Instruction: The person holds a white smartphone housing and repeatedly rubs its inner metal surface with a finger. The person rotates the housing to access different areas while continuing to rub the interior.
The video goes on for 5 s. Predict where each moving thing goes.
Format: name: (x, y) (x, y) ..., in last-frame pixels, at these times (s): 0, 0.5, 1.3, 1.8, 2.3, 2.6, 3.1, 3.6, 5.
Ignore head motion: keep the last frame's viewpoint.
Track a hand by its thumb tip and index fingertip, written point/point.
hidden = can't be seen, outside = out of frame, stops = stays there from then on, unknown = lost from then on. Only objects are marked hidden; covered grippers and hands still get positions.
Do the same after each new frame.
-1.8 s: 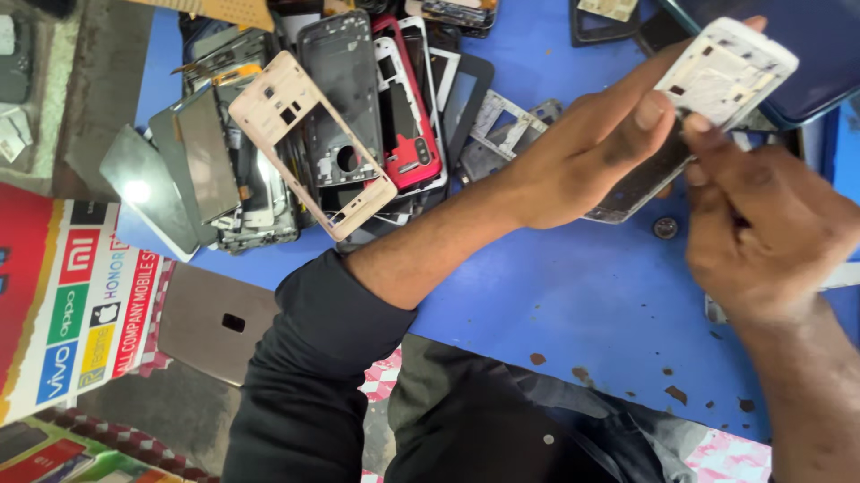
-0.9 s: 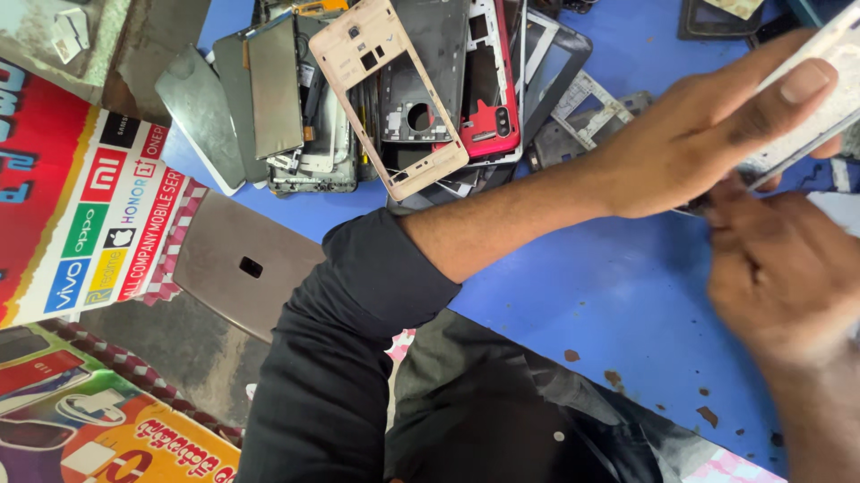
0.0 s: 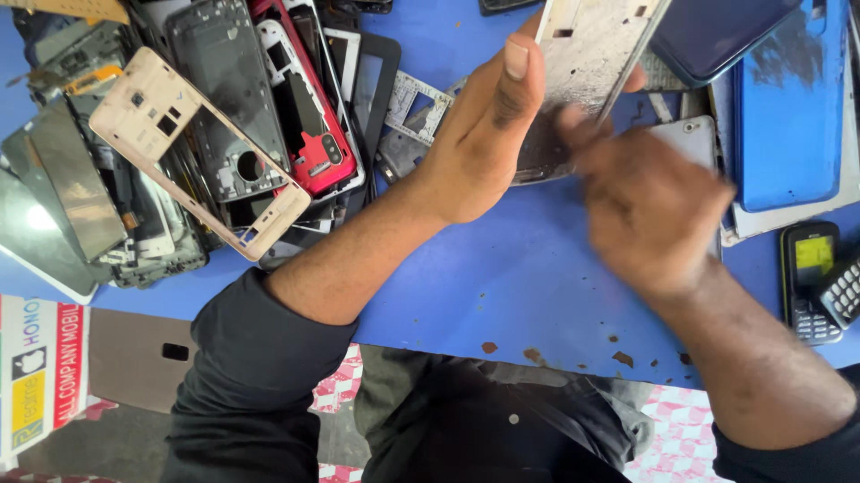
white smartphone housing: (586, 67) (614, 80) (624, 71) (628, 65) (611, 61) (615, 65) (613, 80) (608, 90) (619, 82)
small thin metal scraper: hidden hidden hidden (604, 61) hidden hidden hidden hidden (588, 87)
left hand: (509, 56)/(606, 40) (559, 66)/(604, 47) (582, 91)/(601, 52) (581, 72)/(604, 51) (573, 65)/(585, 42) (566, 70)/(582, 48) (574, 71)/(585, 70) (576, 72)/(583, 60) (575, 73)/(590, 45)
right hand: (601, 145)/(577, 117) (644, 126)/(646, 84) (662, 126)/(654, 94) (645, 114)/(655, 68) (648, 115)/(655, 118) (629, 126)/(626, 125) (636, 127)/(635, 103) (670, 128)/(666, 89) (634, 129)/(629, 109)

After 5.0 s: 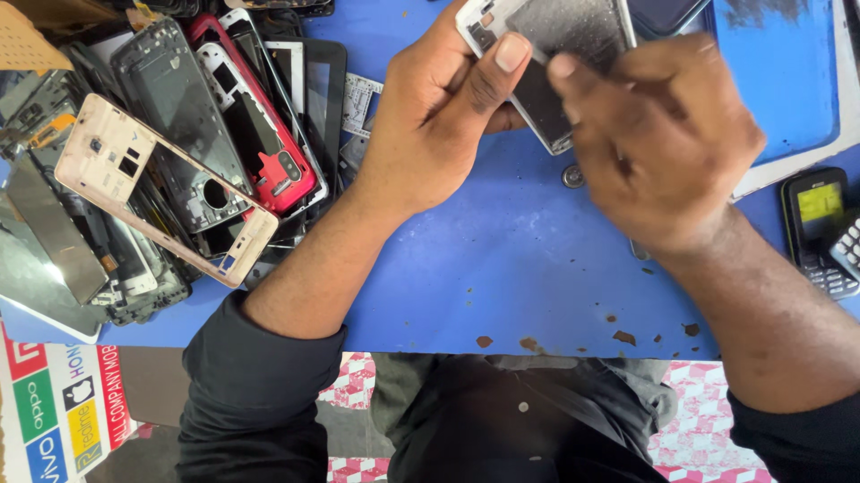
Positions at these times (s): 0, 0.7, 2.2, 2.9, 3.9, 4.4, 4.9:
white smartphone housing: (564, 46) (559, 68) (569, 51) (560, 60) (560, 57) (553, 51) (552, 51)
small thin metal scraper: (537, 55) hidden (541, 52) (593, 8) (593, 6) (568, 26) (575, 18)
left hand: (511, 45)/(530, 9) (491, 35)/(530, 68) (497, 47)/(540, 33) (508, 38)/(543, 45) (501, 42)/(540, 26) (492, 31)/(530, 47) (495, 35)/(537, 24)
right hand: (595, 91)/(581, 72) (618, 93)/(592, 55) (595, 100)/(580, 67) (613, 72)/(599, 31) (606, 81)/(596, 48) (603, 76)/(595, 47) (617, 75)/(608, 53)

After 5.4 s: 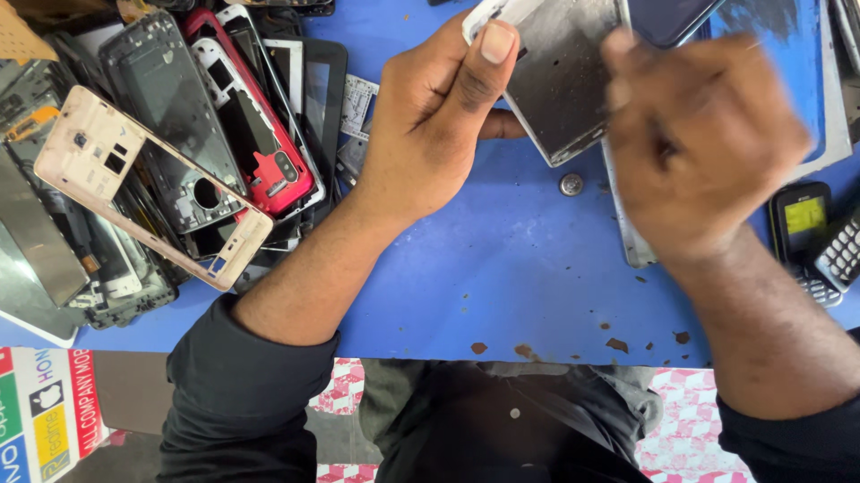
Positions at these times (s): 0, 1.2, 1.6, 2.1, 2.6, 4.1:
white smartphone housing: (555, 64) (553, 57) (557, 58) (547, 50) (543, 57) (529, 44)
small thin metal scraper: hidden (588, 11) outside (608, 5) (606, 8) (501, 98)
left hand: (495, 34)/(524, 76) (495, 40)/(537, 37) (489, 38)/(532, 35) (478, 29)/(526, 21) (477, 27)/(519, 54) (481, 5)/(496, 50)
right hand: (619, 85)/(615, 58) (626, 80)/(631, 43) (646, 72)/(635, 26) (621, 75)/(627, 50) (615, 83)/(613, 65) (550, 137)/(539, 109)

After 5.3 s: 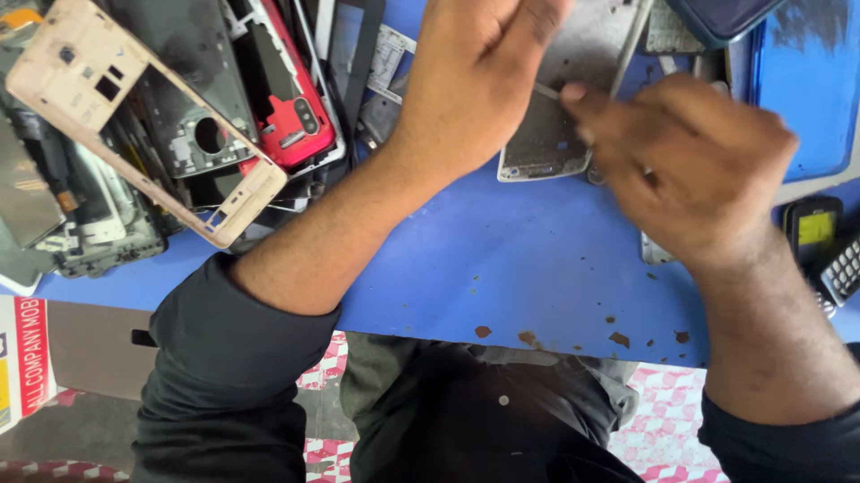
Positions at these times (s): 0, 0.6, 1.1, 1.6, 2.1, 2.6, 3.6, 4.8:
white smartphone housing: (571, 67) (557, 43) outside outside outside (664, 24) (663, 1) (642, 22)
small thin metal scraper: (547, 91) (519, 119) (564, 74) (620, 18) outside hidden hidden hidden
left hand: outside/(509, 51) outside/(503, 25) outside/(470, 12) outside outside outside outside outside
right hand: (577, 115)/(574, 104) (564, 135)/(570, 133) (646, 90)/(639, 64) (614, 96)/(606, 42) (695, 46)/outside (638, 89)/(637, 60) (750, 39)/outside (701, 50)/(707, 3)

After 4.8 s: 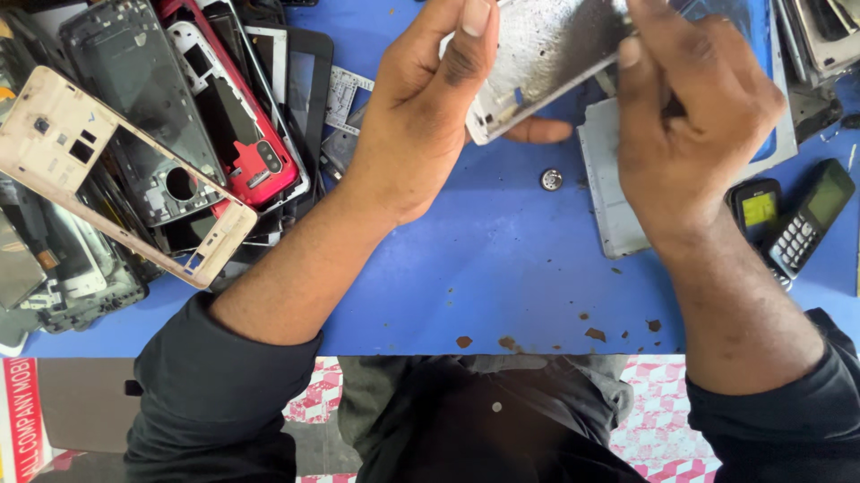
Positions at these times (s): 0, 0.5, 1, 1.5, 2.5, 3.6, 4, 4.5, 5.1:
white smartphone housing: (554, 47) (548, 25) (566, 40) (555, 42) (532, 25) (531, 41) (529, 39) (536, 33) (541, 40)
small thin metal scraper: hidden (499, 71) (554, 17) (597, 6) (505, 61) hidden hidden hidden (530, 33)
left hand: (476, 22)/(528, 5) (479, 13)/outside (483, 30)/outside (475, 30)/(515, 45) (453, 8)/(504, 8) (477, 27)/(507, 59) (471, 32)/(502, 47) (473, 28)/(506, 15) (471, 28)/(499, 3)
right hand: (621, 62)/(617, 22) (575, 94)/(548, 79) (591, 76)/(575, 47) (614, 85)/(581, 34) (579, 83)/(559, 72) (581, 80)/(559, 45) (596, 83)/(571, 54) (580, 80)/(556, 58) (584, 96)/(568, 49)

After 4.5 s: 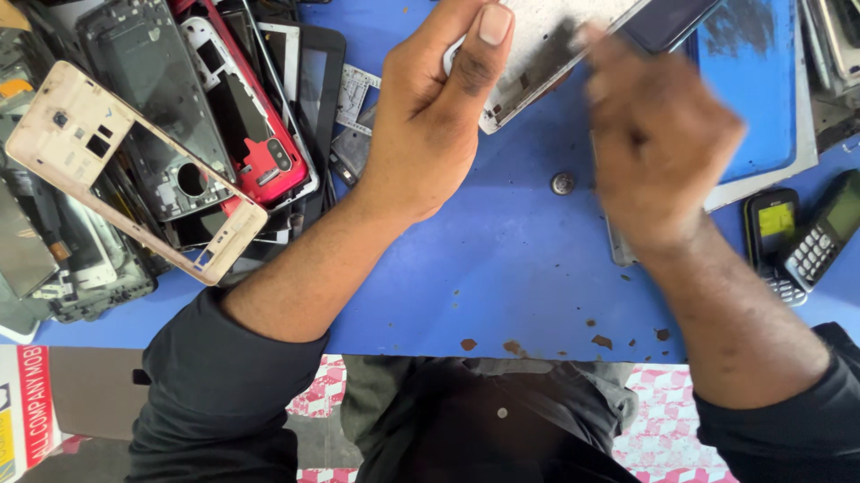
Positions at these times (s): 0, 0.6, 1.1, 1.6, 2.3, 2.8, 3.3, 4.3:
white smartphone housing: (554, 35) (559, 42) (557, 39) (562, 38) (565, 41) (563, 49) (563, 49) (563, 40)
small thin metal scraper: hidden (547, 34) hidden hidden hidden hidden hidden (505, 84)
left hand: (489, 29)/(523, 16) (488, 29)/(517, 3) (486, 24)/outside (484, 25)/outside (493, 23)/outside (498, 29)/(540, 0) (499, 29)/(538, 3) (484, 31)/(500, 84)
right hand: (597, 83)/(573, 60) (601, 99)/(586, 51) (614, 85)/(591, 35) (629, 61)/(640, 9) (604, 80)/(594, 42) (618, 82)/(610, 43) (648, 49)/(643, 15) (588, 122)/(563, 78)

